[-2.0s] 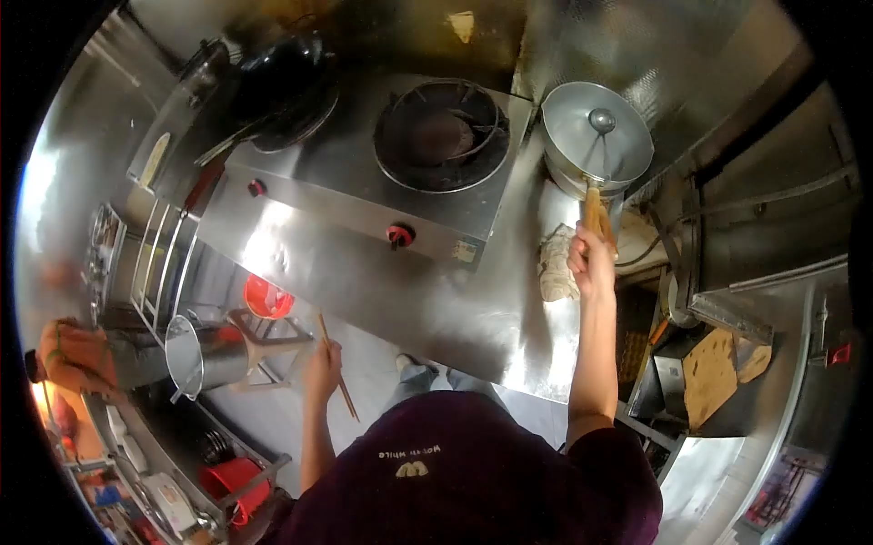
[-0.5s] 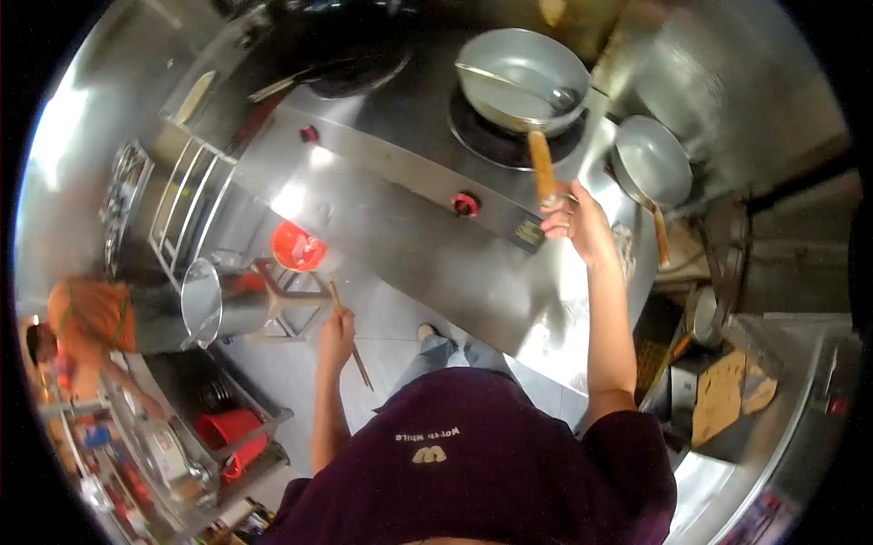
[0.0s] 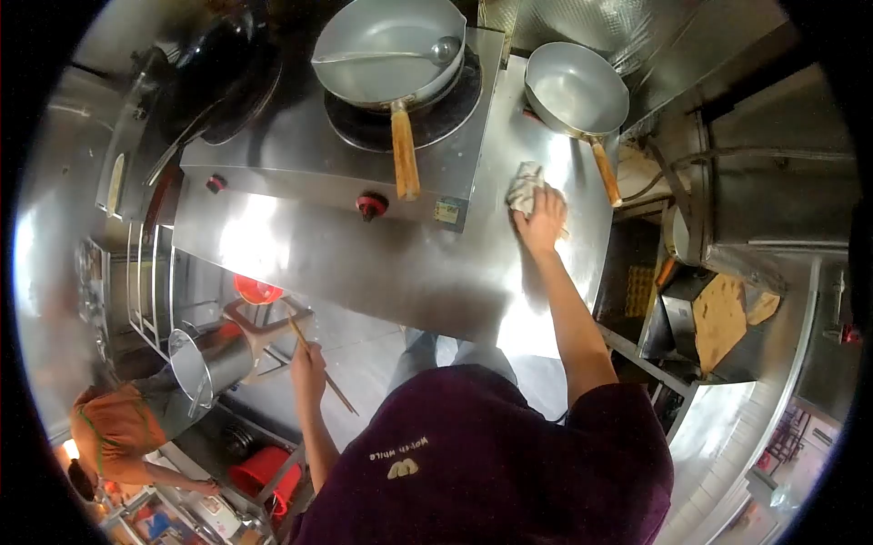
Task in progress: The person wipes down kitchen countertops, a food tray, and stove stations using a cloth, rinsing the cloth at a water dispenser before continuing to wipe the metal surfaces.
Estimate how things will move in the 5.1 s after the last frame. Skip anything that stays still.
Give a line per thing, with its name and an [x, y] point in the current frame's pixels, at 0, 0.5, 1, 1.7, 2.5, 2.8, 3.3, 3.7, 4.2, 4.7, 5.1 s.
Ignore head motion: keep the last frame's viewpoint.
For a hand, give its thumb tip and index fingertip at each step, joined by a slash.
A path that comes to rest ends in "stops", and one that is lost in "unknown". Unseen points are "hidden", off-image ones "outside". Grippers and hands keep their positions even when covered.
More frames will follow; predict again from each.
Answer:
off-white cleaning cloth: [531, 193] [500, 171] [449, 272] [234, 229] [390, 260] [267, 219] [288, 231] [255, 216] [306, 240] [184, 214] [160, 247]
wooden chopsticks: [322, 367] [342, 386] [323, 375] [232, 387] [235, 368] [207, 355] [185, 326] [191, 328] [203, 328] [182, 324] [167, 317]
left hand: [314, 345]/[317, 349] [331, 368]/[335, 369] [317, 359]/[318, 362] [226, 378]/[230, 379] [230, 354]/[234, 355] [203, 342]/[206, 341] [184, 313]/[186, 312] [189, 315]/[192, 316] [202, 313]/[203, 315] [182, 315]/[183, 317] [166, 309]/[169, 311]
right hand: [518, 213]/[538, 188] [491, 185]/[486, 159] [454, 291]/[447, 267] [240, 236]/[243, 214] [394, 265]/[412, 249] [280, 210]/[294, 207] [302, 225]/[313, 213] [268, 209]/[277, 199] [321, 234]/[331, 215] [194, 220]/[197, 206] [172, 249]/[167, 235]

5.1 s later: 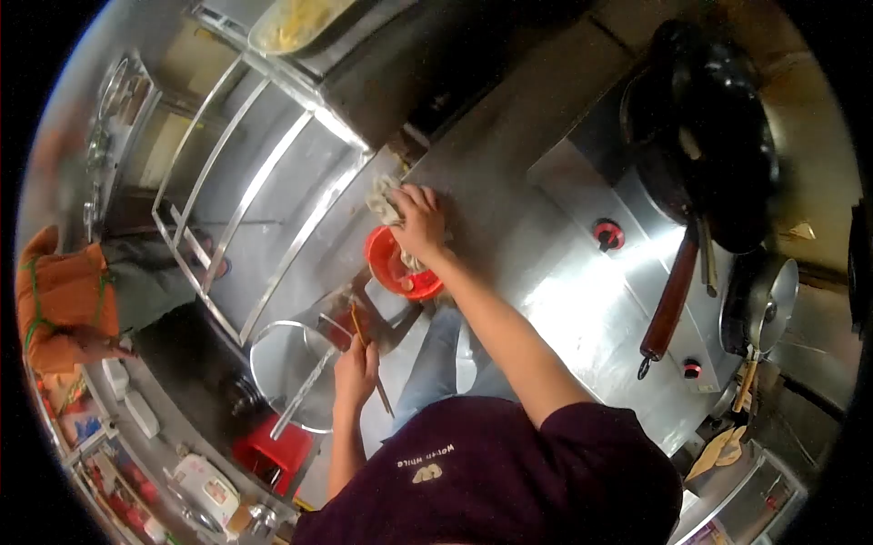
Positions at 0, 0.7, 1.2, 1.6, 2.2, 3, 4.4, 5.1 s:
off-white cleaning cloth: [391, 211] [560, 70] [566, 43] [409, 180] [624, 330] [709, 422] [747, 349] [748, 360]
wooden chopsticks: [371, 360] [364, 311] [365, 299] [344, 350] [471, 361] [641, 440] [664, 420] [669, 426]
left hand: [374, 345]/[371, 344] [362, 292]/[362, 285] [362, 285]/[363, 283] [340, 334]/[342, 330] [483, 348]/[476, 341] [654, 431]/[647, 426] [674, 408]/[666, 406] [678, 414]/[673, 412]
right hand: [397, 217]/[401, 187] [544, 74]/[573, 64] [557, 42]/[578, 38] [411, 206]/[411, 177] [613, 348]/[634, 331] [702, 424]/[713, 423] [745, 356]/[752, 344] [751, 367]/[754, 358]

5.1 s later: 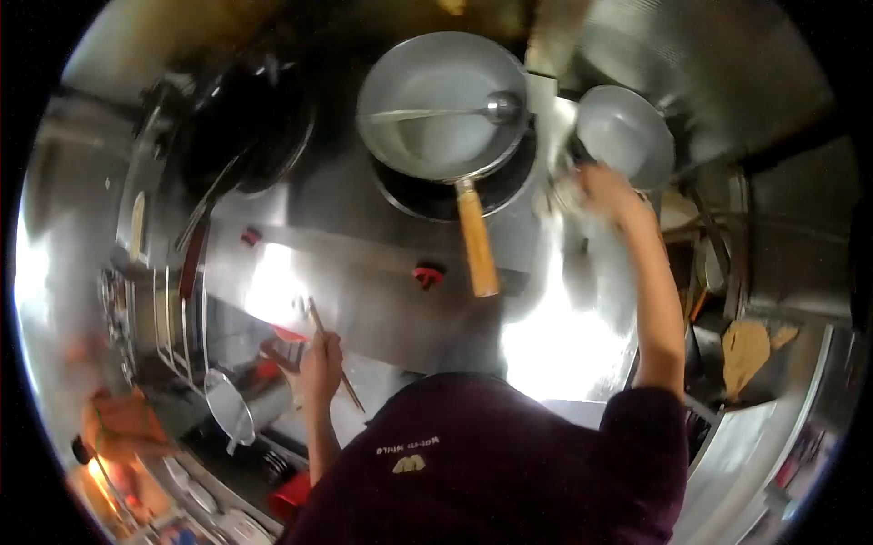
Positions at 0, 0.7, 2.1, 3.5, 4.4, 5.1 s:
off-white cleaning cloth: [563, 195] [313, 215] [397, 66] [392, 232] [345, 238] [298, 232]
wooden chopsticks: [336, 357] [262, 336] [253, 338] [268, 327] [266, 347] [242, 329]
left hand: [334, 338]/[336, 339] [261, 323]/[261, 323] [253, 326]/[254, 328] [269, 314]/[272, 314] [267, 334]/[268, 332] [242, 319]/[245, 316]
right hand: [583, 200]/[581, 183] [313, 237]/[302, 209] [392, 63]/[408, 49] [394, 255]/[400, 228] [346, 256]/[350, 248] [308, 250]/[308, 240]

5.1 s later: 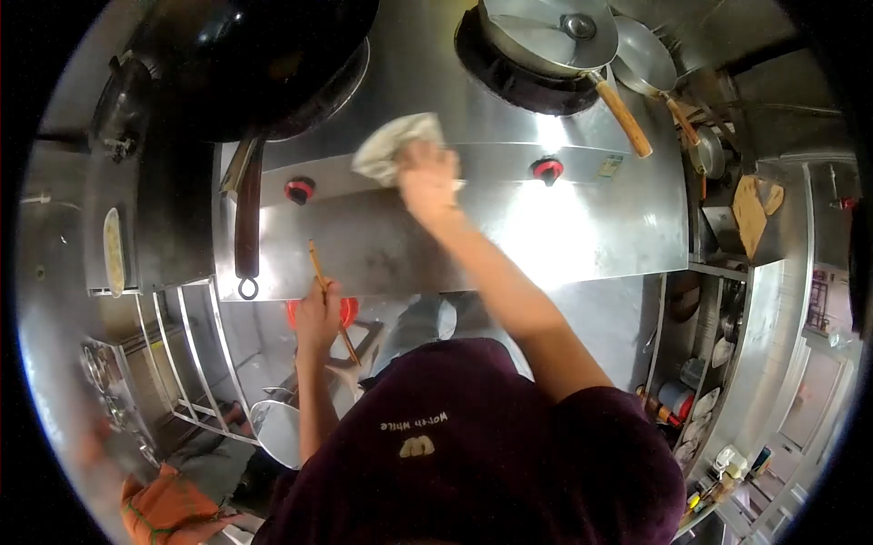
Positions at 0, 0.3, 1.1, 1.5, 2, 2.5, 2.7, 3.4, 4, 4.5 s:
off-white cleaning cloth: [400, 149] [488, 147] [462, 153] [408, 171] [570, 183] [645, 207] [572, 202] [301, 283] [226, 294] [440, 267]
wooden chopsticks: [333, 304] [322, 326] [311, 330] [316, 336] [362, 313] [406, 309] [387, 320] [279, 386] [284, 411] [333, 362]
left hand: [333, 287]/[330, 286] [319, 309]/[316, 307] [307, 316]/[306, 316] [310, 318]/[310, 317] [359, 284]/[357, 286] [406, 285]/[401, 285] [388, 295]/[382, 297] [273, 373]/[270, 370] [277, 402]/[278, 400] [333, 345]/[331, 341]
right hand: [418, 167]/[416, 155] [472, 178]/[490, 146] [461, 177]/[474, 148] [422, 196]/[422, 165] [568, 194]/[584, 165] [645, 214]/[661, 203] [569, 212]/[587, 192] [321, 275]/[306, 256] [231, 306]/[220, 300] [453, 277]/[449, 249]

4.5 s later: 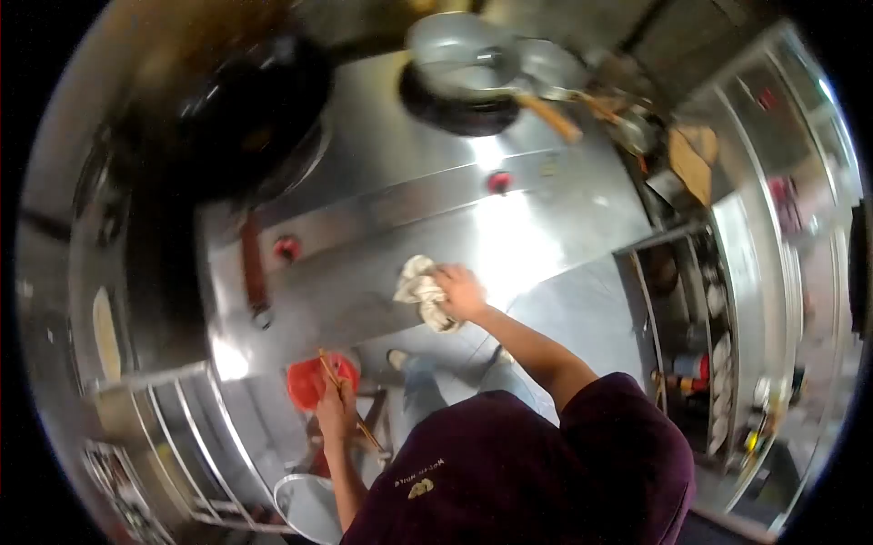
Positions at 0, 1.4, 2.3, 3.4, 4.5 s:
off-white cleaning cloth: [427, 292] [731, 162] [729, 117] [729, 120] [729, 159]
wooden chopsticks: [349, 402] [762, 103] [768, 97] [769, 98] [770, 132]
left hand: [345, 384]/[342, 382] [777, 109]/[773, 97] [772, 102]/[769, 95] [772, 103]/[769, 95] [773, 134]/[771, 127]
right hand: [442, 298]/[430, 272] [742, 168]/[735, 156] [737, 118]/[732, 108] [739, 120]/[734, 111] [740, 156]/[728, 146]

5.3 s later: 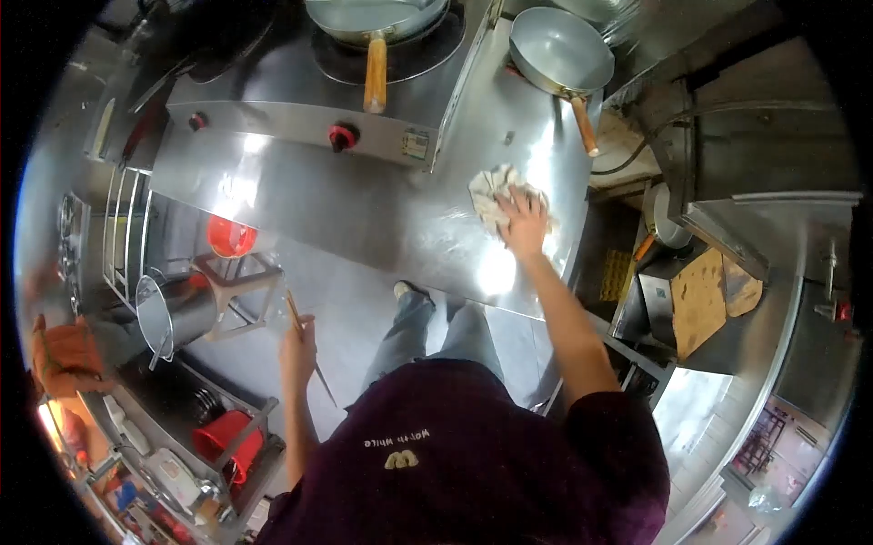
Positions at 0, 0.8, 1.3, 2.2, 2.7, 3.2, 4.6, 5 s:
off-white cleaning cloth: [505, 199] [480, 115] [489, 102] [566, 152] [465, 264] [527, 186] [261, 159] [182, 150]
wooden chopsticks: [310, 349] [338, 321] [346, 333] [325, 346] [336, 353] [333, 371] [195, 328] [177, 322]
left hand: [309, 324]/[309, 320] [339, 299]/[339, 297] [348, 306]/[348, 306] [327, 323]/[327, 322] [337, 327]/[337, 326] [329, 346]/[329, 345] [196, 312]/[198, 311] [176, 308]/[179, 309]
right hand: [503, 222]/[499, 198] [469, 126]/[462, 103] [479, 108]/[479, 86] [566, 162]/[568, 148] [463, 286]/[451, 271] [519, 208]/[523, 184] [259, 172]/[255, 151] [180, 161]/[177, 149]

